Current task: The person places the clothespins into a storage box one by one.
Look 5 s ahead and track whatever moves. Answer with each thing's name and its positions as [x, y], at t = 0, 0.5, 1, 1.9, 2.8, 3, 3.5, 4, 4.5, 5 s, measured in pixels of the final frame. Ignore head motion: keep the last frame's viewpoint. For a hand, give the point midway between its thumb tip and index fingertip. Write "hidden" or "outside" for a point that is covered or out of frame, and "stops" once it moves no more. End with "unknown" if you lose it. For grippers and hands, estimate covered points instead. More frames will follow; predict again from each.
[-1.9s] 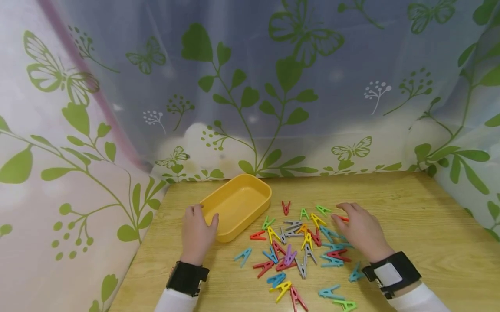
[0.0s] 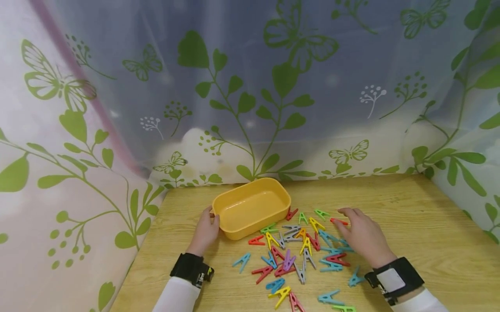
yellow plastic storage box: [252, 207] [261, 207] [270, 206] [279, 204] [283, 204] [284, 204] [285, 205] [287, 205] stops
left hand: [217, 207] [226, 203] [234, 199] [243, 197] [246, 197] [246, 198] [246, 201] [248, 200] [250, 197] [251, 197]
right hand: [332, 214] [323, 209] [309, 201] [313, 195] [317, 196] [317, 196] [318, 197] [320, 201] [321, 205] [322, 209]

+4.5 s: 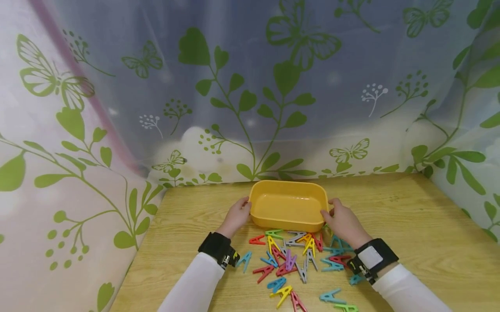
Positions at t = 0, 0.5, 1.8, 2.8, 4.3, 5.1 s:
left hand: [250, 196] [252, 196] [270, 220] [267, 219] [268, 209] [269, 208]
right hand: [322, 204] [322, 208] [322, 190] [325, 197] [324, 222] [322, 229]

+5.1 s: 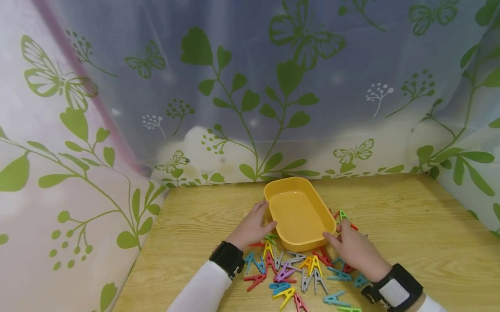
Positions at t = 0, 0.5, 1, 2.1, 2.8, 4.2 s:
yellow plastic storage box: [299, 213] [299, 213] [299, 213] [296, 214] [296, 214] [298, 223]
left hand: [271, 209] [278, 219] [279, 224] [271, 223] [269, 217] [269, 226]
right hand: [326, 230] [329, 209] [325, 210] [322, 217] [318, 208] [319, 219]

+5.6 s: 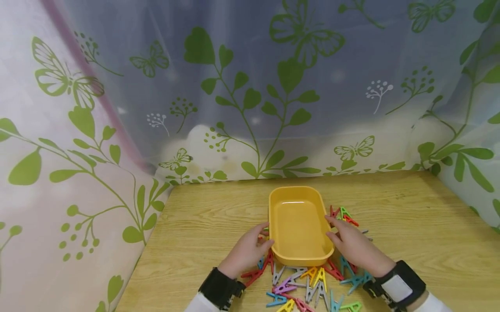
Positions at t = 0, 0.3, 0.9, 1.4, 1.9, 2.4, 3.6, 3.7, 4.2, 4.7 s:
right hand: [321, 222] [319, 217] [321, 215] [321, 216] [321, 216] [338, 208] [353, 220] stops

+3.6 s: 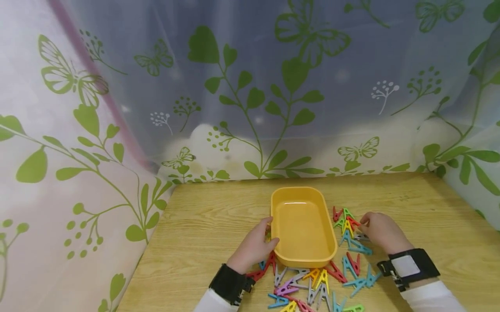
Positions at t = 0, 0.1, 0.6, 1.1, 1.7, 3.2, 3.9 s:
bright red clothespin: [355, 224] [355, 224] [353, 222] [355, 220] [326, 224] [317, 253] [317, 253]
right hand: [356, 222] [356, 221] [354, 222] [357, 220] [330, 224] [315, 235] [339, 213]

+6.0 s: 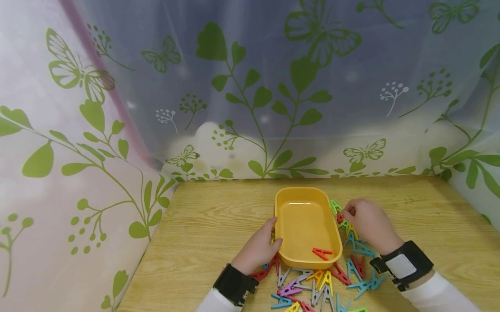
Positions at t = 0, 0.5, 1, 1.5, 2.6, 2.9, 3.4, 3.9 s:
green clothespin: [336, 207] [313, 237] [313, 253] stops
dark red clothespin: [340, 218] [340, 218] [340, 218] [340, 218] [340, 218] [341, 216] [340, 217] [342, 203]
right hand: [339, 212] [319, 237] [317, 245] [318, 245] [332, 206] [341, 207] [340, 214] [343, 207]

